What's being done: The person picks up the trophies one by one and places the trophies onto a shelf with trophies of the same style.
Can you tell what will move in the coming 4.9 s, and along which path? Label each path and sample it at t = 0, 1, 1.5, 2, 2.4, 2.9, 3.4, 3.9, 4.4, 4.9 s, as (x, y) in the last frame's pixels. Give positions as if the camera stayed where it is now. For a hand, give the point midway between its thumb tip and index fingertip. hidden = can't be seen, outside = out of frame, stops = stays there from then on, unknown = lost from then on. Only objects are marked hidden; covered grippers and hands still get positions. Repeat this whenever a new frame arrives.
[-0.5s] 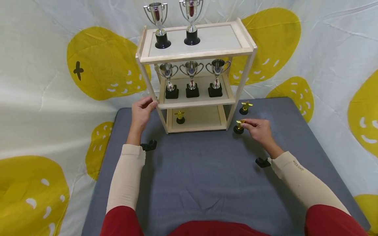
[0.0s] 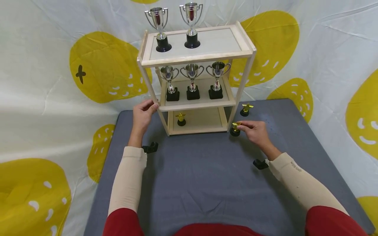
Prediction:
small gold trophy with black base: (235, 129) (224, 130) (219, 129) (216, 129) (213, 128) (209, 126) (206, 125) (203, 124) (201, 123) (200, 122)
right hand: (242, 125) (231, 126) (225, 125) (221, 125) (218, 124) (213, 122) (210, 121) (207, 119) (205, 118) (203, 117)

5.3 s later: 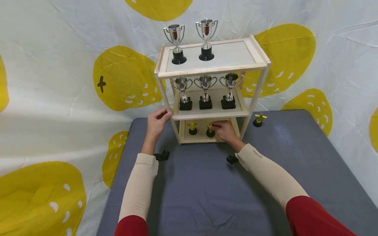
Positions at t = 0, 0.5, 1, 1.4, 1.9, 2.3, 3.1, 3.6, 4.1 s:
right hand: (214, 125) (212, 125) (210, 125) (209, 124) (208, 123) (207, 124) (208, 123) (216, 124) (227, 131)

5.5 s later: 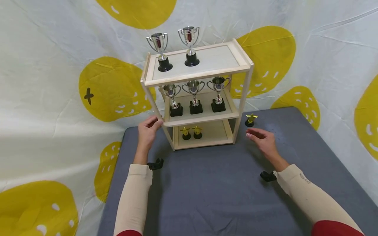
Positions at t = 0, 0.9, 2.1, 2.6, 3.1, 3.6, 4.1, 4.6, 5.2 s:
small gold trophy with black base: (250, 121) (250, 121) (250, 120) (251, 123) (251, 125) (253, 129) (252, 135) (249, 138) (242, 141)
right hand: (252, 133) (260, 122) (259, 115) (258, 117) (259, 119) (262, 124) (260, 130) (257, 133) (251, 136)

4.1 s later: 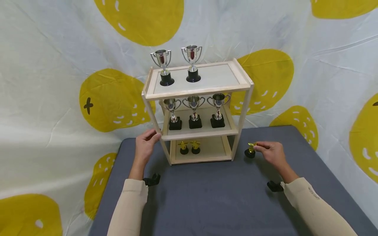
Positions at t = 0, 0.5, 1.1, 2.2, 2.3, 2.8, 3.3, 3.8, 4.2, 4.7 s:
small gold trophy with black base: (250, 151) (247, 154) (241, 156) (230, 156) (229, 155) (227, 154) (224, 153) (220, 152) (219, 150) (216, 149)
right hand: (259, 146) (256, 149) (250, 151) (237, 151) (237, 151) (234, 149) (231, 148) (227, 147) (225, 145) (222, 144)

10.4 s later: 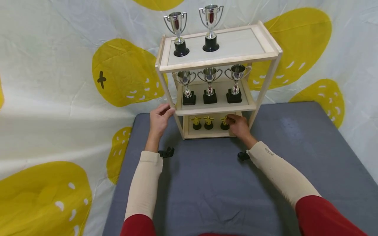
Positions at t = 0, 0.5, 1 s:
right hand: (230, 118) (233, 117) (237, 125)

